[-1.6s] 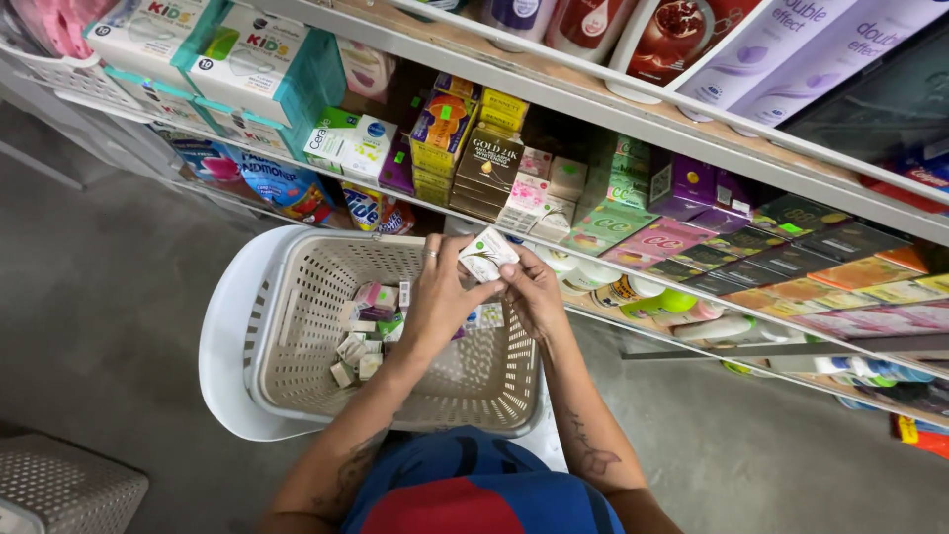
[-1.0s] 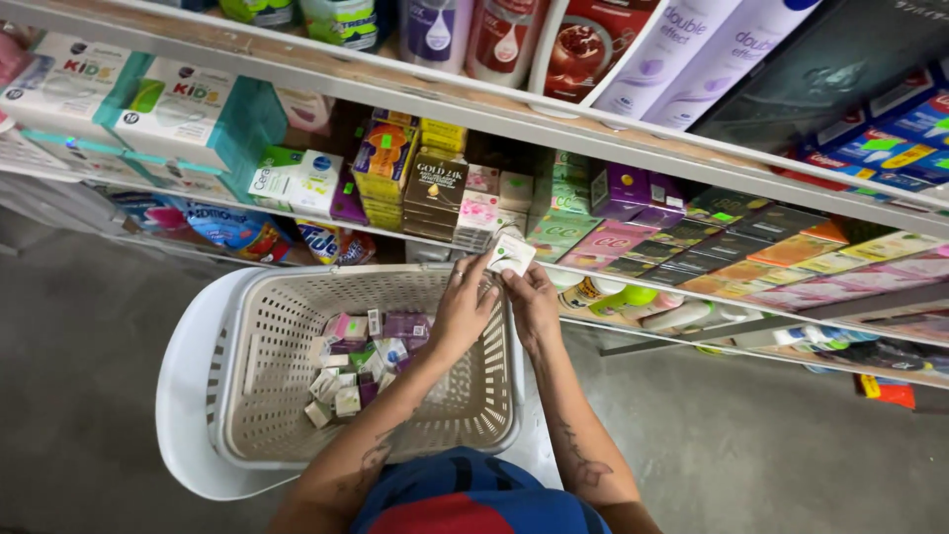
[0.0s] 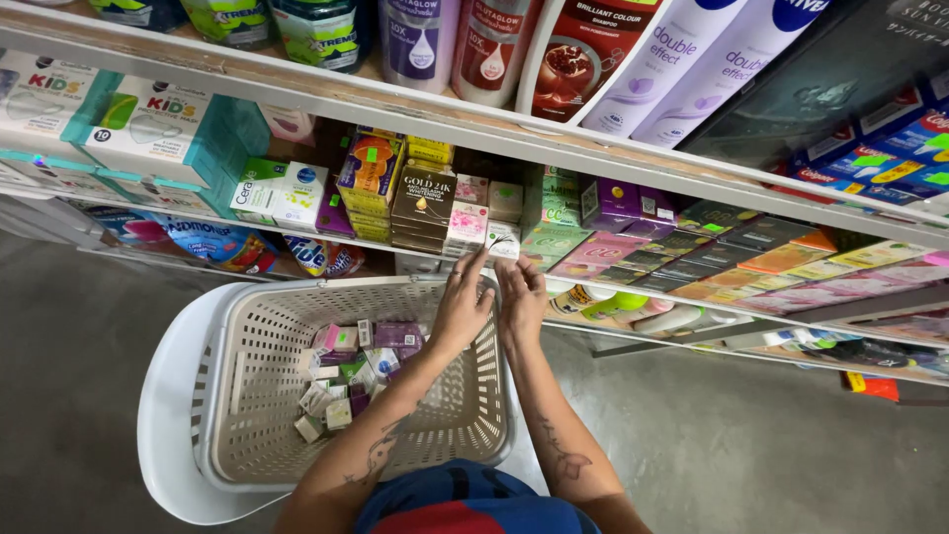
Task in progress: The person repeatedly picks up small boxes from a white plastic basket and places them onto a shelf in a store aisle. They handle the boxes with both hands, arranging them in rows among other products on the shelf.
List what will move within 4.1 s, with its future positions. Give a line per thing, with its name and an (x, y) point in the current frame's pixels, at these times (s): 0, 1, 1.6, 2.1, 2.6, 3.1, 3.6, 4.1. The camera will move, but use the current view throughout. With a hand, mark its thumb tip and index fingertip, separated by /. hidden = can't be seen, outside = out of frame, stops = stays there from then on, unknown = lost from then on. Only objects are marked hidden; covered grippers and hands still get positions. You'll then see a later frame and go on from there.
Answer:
left hand: (491, 292)/(482, 248) (499, 288)/(491, 244) (492, 277)/(497, 246) (514, 238)/(513, 214) (512, 241)/(512, 219) (505, 260)/(515, 237) (317, 354)/(311, 347) (336, 424)/(338, 426)
right hand: (513, 268)/(518, 260) (509, 276)/(517, 251) (507, 280)/(519, 248) (505, 296)/(529, 253) (512, 292)/(530, 249) (511, 295)/(527, 257) (416, 369)/(414, 364) (399, 396)/(399, 392)

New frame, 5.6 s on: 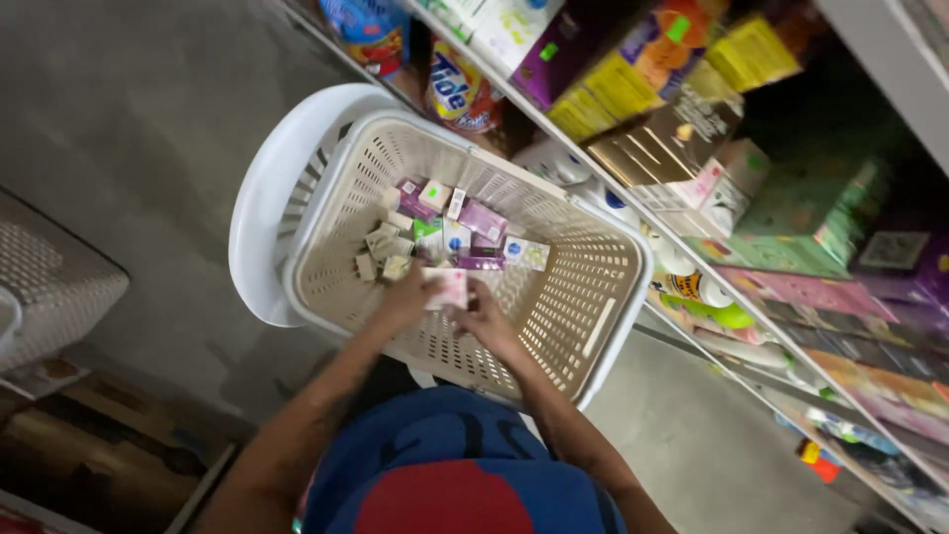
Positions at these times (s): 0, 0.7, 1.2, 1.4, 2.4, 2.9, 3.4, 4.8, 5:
pink floral soap box: (445, 288) (572, 321) (620, 277) (699, 247) (695, 202) (700, 201) (709, 201) stops
left hand: (443, 284)/(423, 265) (585, 329)/(572, 317) (610, 292)/(598, 272) (635, 277)/(629, 240) (630, 247)/(643, 207) (634, 246)/(650, 203) (642, 255)/(668, 203) (635, 259)/(668, 196) (632, 258)/(665, 195)
right hand: (448, 308)/(459, 280) (556, 353)/(588, 307) (603, 316)/(645, 265) (667, 275)/(732, 229) (689, 240)/(722, 215) (692, 237)/(718, 211) (696, 249)/(729, 228) (680, 263)/(715, 226) (682, 262)/(712, 226)

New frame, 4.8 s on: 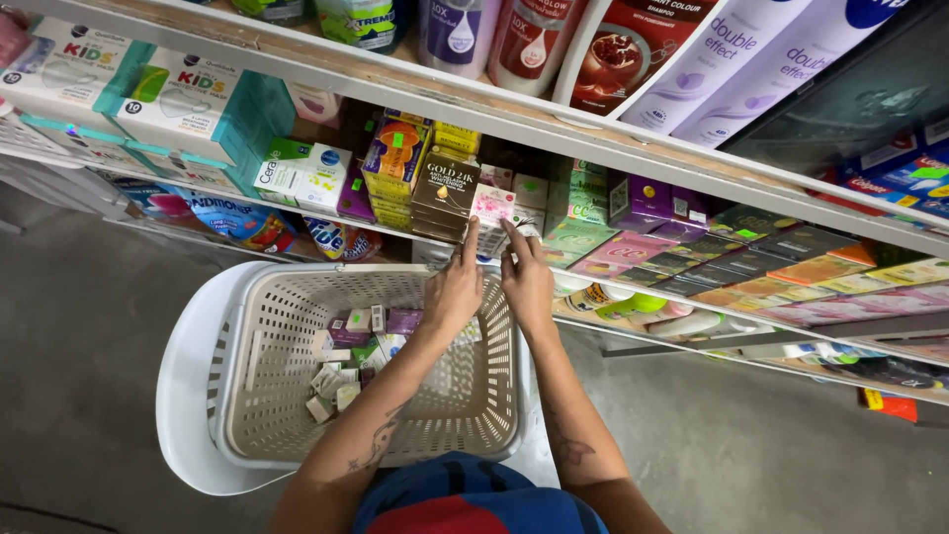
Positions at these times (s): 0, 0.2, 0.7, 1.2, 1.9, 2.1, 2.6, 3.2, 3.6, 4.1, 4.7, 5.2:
pink floral soap box: (492, 205) (492, 205) (488, 204) (506, 215) (459, 194) stops
beige box with green sticker: (357, 319) (357, 319) (357, 319) (357, 319) (357, 319) (357, 319) (357, 319) (357, 319) (392, 303) (369, 331) (508, 288) (527, 279)
left hand: (481, 271)/(465, 216) (479, 272)/(465, 216) (482, 278)/(466, 227) (468, 279)/(463, 250) (349, 330)/(346, 342) (332, 361)/(327, 372) (356, 411)/(356, 409) (345, 377)/(318, 369) (360, 384)/(337, 377) (325, 352)/(335, 352) (502, 318)/(495, 299) (509, 295)/(518, 284)
right hand: (506, 257)/(506, 219) (507, 256)/(506, 220) (500, 232)/(507, 189) (508, 248)/(522, 199) (405, 319)/(403, 318) (390, 357)/(391, 355) (370, 354)/(367, 343) (350, 341)/(357, 339) (395, 322)/(374, 308) (363, 321)/(369, 311) (525, 273)/(510, 289) (555, 283)/(534, 292)

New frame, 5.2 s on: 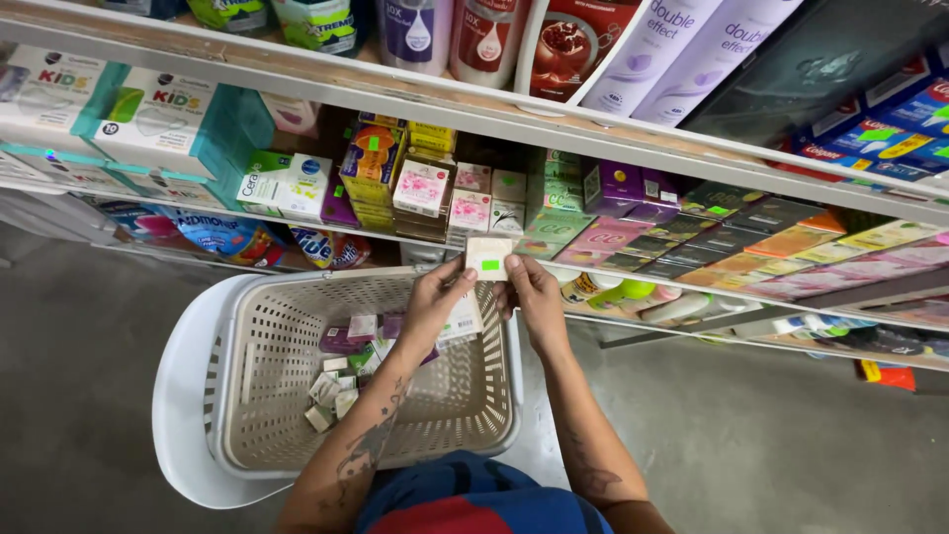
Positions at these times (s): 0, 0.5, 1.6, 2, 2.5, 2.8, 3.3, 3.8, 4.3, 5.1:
beige box with green sticker: (488, 258) (500, 269) (477, 297) (481, 290) (490, 267) (490, 233) (522, 231) (523, 229) (516, 250) (530, 180)
left hand: (471, 273)/(481, 263) (489, 290)/(476, 262) (469, 277)/(479, 275) (475, 281)/(477, 270) (481, 261)/(485, 247) (481, 237)/(480, 213) (501, 240)/(505, 223) (496, 232)/(500, 211) (497, 223)/(502, 218) (520, 174)/(501, 159)
right hand: (514, 259)/(496, 270) (506, 262)/(503, 242) (498, 181)/(502, 177) (505, 194)/(504, 191) (508, 189)/(500, 192) (514, 222)/(502, 197) (524, 246)/(524, 223) (525, 251)/(552, 205) (520, 275)/(526, 233) (514, 247)/(523, 214)

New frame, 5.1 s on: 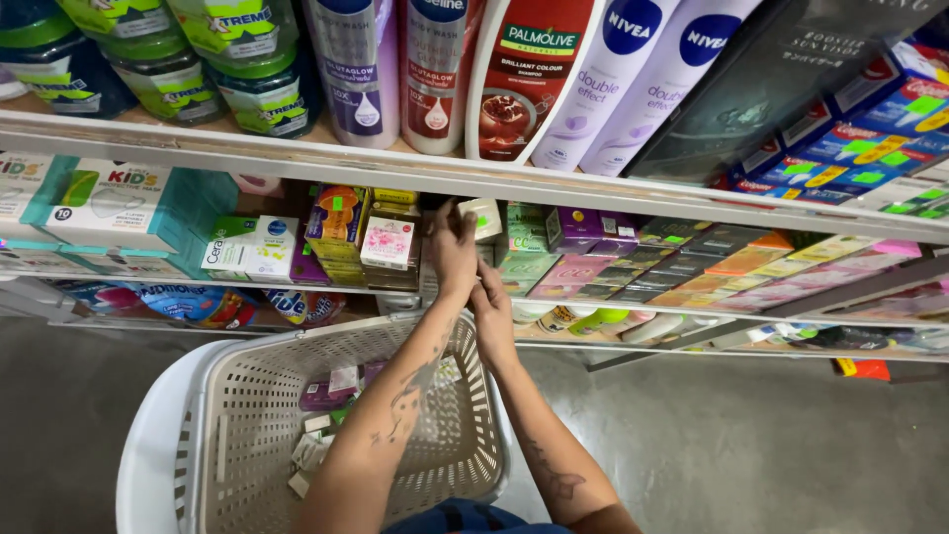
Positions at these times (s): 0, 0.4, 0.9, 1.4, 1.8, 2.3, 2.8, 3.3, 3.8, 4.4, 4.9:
beige box with green sticker: hidden hidden hidden hidden hidden (354, 419) (354, 419) hidden hidden hidden (370, 408)
left hand: (470, 214)/(451, 201) (475, 199)/(463, 190) (474, 208)/(463, 193) (476, 206)/(472, 190) (462, 262)/(458, 229) (255, 367)/(280, 385) (280, 408)/(286, 409) (312, 404)/(314, 403) (320, 412)/(320, 412) stops
right hand: (471, 283)/(476, 251) (478, 289)/(494, 251) (476, 286)/(497, 244) (478, 281)/(499, 240) (469, 312)/(488, 261) (418, 384)/(407, 371) (400, 417)/(394, 412) (370, 443)/(358, 420) (369, 463)/(361, 434) (410, 404)/(395, 397) (396, 407)/(397, 391)

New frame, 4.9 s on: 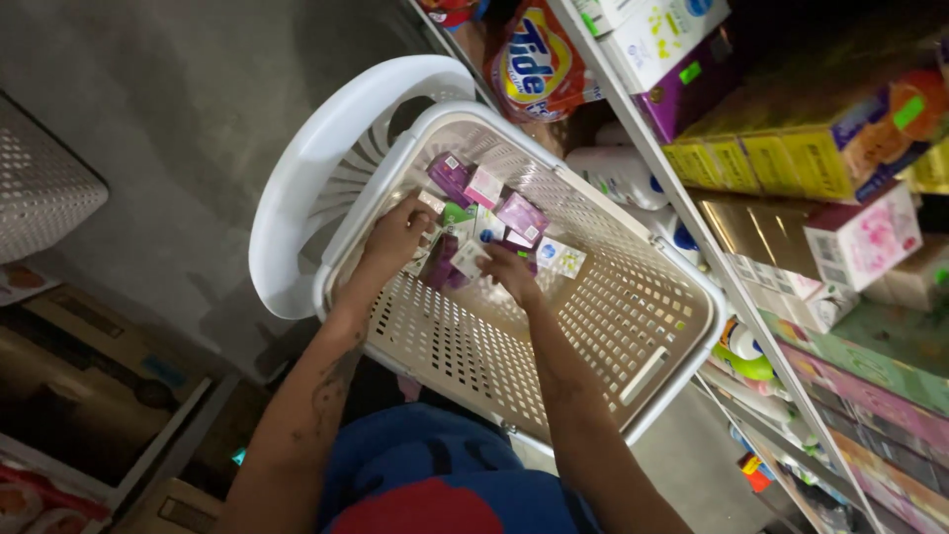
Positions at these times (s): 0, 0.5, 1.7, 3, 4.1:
beige box with green sticker: (470, 260) (471, 255) (395, 242) (641, 306) (818, 341)
left hand: (426, 217)/(430, 214) (457, 261)/(474, 241) (411, 281)/(372, 220) (578, 263)/(570, 253) (758, 292)/(766, 277)
right hand: (475, 263)/(482, 245) (480, 271)/(474, 244) (398, 236)/(380, 229) (648, 282)/(600, 276) (829, 211)/(855, 197)

